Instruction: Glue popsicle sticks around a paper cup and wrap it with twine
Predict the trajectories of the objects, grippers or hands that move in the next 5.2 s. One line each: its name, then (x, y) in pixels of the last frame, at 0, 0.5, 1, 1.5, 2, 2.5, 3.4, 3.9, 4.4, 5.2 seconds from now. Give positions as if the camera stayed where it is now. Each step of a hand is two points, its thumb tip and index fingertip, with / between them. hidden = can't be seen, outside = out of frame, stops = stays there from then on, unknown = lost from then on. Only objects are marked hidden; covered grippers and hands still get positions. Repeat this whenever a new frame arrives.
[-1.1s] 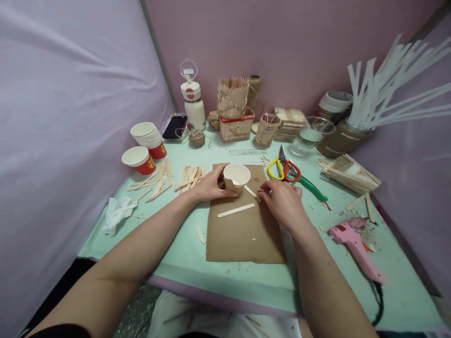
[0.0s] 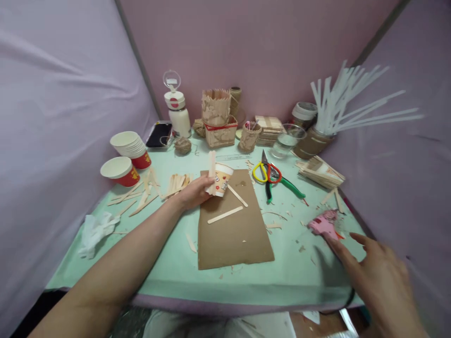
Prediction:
paper cup with popsicle sticks: (220, 179) (218, 180) (227, 189) stops
pink hot glue gun: (327, 228) (328, 227) (299, 225) (247, 223) (244, 222) (245, 222) (246, 222) stops
left hand: (217, 179)/(222, 180) (216, 179)/(222, 179) (225, 196)/(230, 185) (232, 205)/(232, 185) stops
right hand: (331, 233)/(340, 232) (321, 233)/(332, 229) unknown

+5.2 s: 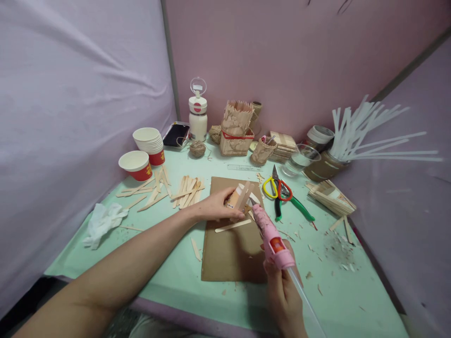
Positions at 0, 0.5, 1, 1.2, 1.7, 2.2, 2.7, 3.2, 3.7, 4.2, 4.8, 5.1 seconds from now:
paper cup with popsicle sticks: (242, 199) (242, 199) (241, 199) (240, 197) (232, 187) (233, 188) (233, 187) (236, 191) (240, 197) (243, 202) stops
pink hot glue gun: (271, 238) (271, 239) (274, 239) (290, 239) (335, 256) (338, 265) stops
wooden popsicle stick: (252, 215) (252, 215) (252, 215) (252, 215) (252, 215) (243, 201) (264, 183) (278, 187) (275, 203) (267, 210) stops
left hand: (244, 218)/(245, 196) (245, 217)/(244, 196) (245, 216)/(244, 196) (244, 212)/(242, 192) (238, 191)/(233, 182) (240, 194)/(234, 184) (240, 194)/(234, 184) (243, 200)/(236, 188) (246, 210)/(241, 192) (248, 214)/(244, 198) (252, 220)/(246, 196) (252, 222)/(246, 196)
right hand: (270, 256)/(257, 250) (270, 256)/(258, 251) (272, 258)/(261, 251) (291, 256)/(283, 250) (327, 251)/(338, 249) (250, 209)/(249, 213) (260, 196)/(257, 196) (258, 195)/(284, 166) (266, 192)/(270, 177) (259, 195)/(258, 185) (262, 192)/(266, 192) (262, 193)/(265, 193)

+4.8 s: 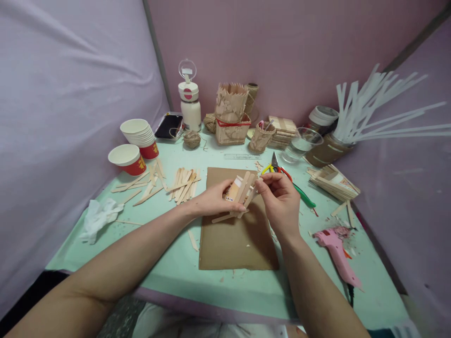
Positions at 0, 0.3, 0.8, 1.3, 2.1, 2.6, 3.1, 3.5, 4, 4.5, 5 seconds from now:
paper cup with popsicle sticks: (241, 192) (242, 192) (241, 191) (241, 190) (234, 186) stops
wooden popsicle stick: (249, 197) (249, 197) (248, 196) (248, 193) (237, 196) (240, 194) (242, 196) (244, 194) (244, 195) (240, 196) (238, 195)
left hand: (247, 209)/(242, 185) (248, 211)/(243, 185) (248, 211)/(244, 185) (247, 209)/(244, 183) (237, 205)/(237, 175) (240, 206)/(235, 170) (240, 203)/(234, 168) (238, 201)/(234, 171) (237, 201)/(234, 173) stops
right hand: (256, 180)/(261, 180) (256, 181)/(260, 181) (254, 181)/(259, 181) (253, 182)/(258, 179) (241, 191)/(239, 185) (246, 191)/(239, 185) (247, 191)/(238, 192) (248, 191)/(240, 187) (244, 193)/(238, 193) (238, 195)/(236, 190) (238, 194)/(235, 194)

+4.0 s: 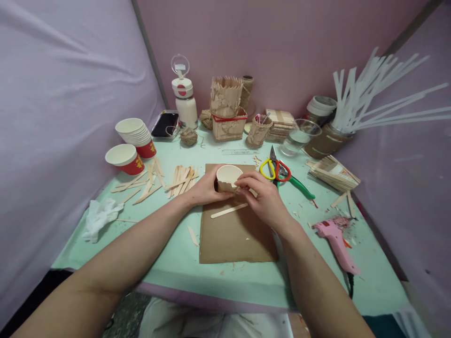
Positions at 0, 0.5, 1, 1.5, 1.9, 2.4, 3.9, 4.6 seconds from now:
left hand: (235, 196)/(231, 169) (236, 196)/(232, 170) (234, 195)/(232, 171) (236, 196)/(233, 170) (234, 196)/(233, 170) (235, 197)/(233, 170) (234, 193)/(224, 159) (228, 192)/(222, 156)
right hand: (241, 187)/(234, 187) (235, 190)/(232, 184) (235, 188)/(232, 189) (235, 188)/(230, 180) (239, 188)/(224, 183) (238, 188)/(224, 183) (242, 176)/(245, 175) (249, 175)/(247, 176)

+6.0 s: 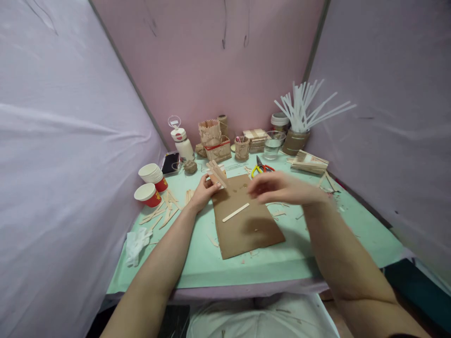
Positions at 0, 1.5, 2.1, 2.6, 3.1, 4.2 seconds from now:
paper cup with popsicle sticks: (217, 177) (227, 185) (231, 191) stops
wooden popsicle stick: (236, 212) (244, 193) (238, 199) (236, 196) (235, 196) (249, 198)
left hand: (221, 183)/(215, 174) (238, 200)/(234, 186) (238, 208)/(235, 186) (237, 205)/(232, 183) (238, 204)/(232, 182) (238, 207)/(227, 172)
right hand: (249, 198)/(247, 192) (241, 186)/(244, 187) (240, 194)/(241, 197) (238, 194)/(238, 196) (237, 194)/(236, 196) (253, 196)/(252, 198)

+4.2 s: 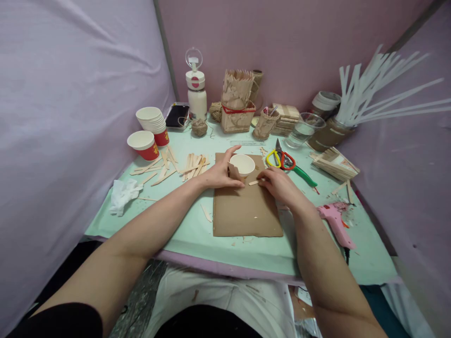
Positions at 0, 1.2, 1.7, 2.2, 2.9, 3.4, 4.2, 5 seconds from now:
wooden popsicle stick: (256, 182) (248, 178) (245, 176) (243, 175) (242, 175) (242, 174) (242, 174) hidden
left hand: (244, 188)/(243, 145) (244, 181)/(242, 174) (244, 179)/(241, 176) stops
right hand: (261, 181)/(259, 182) (251, 177)/(251, 180) (248, 177)/(247, 180) (243, 179)/(246, 184) (243, 178)/(244, 184) (244, 180)/(243, 184) (242, 182)/(242, 184) (331, 206)/(337, 203)

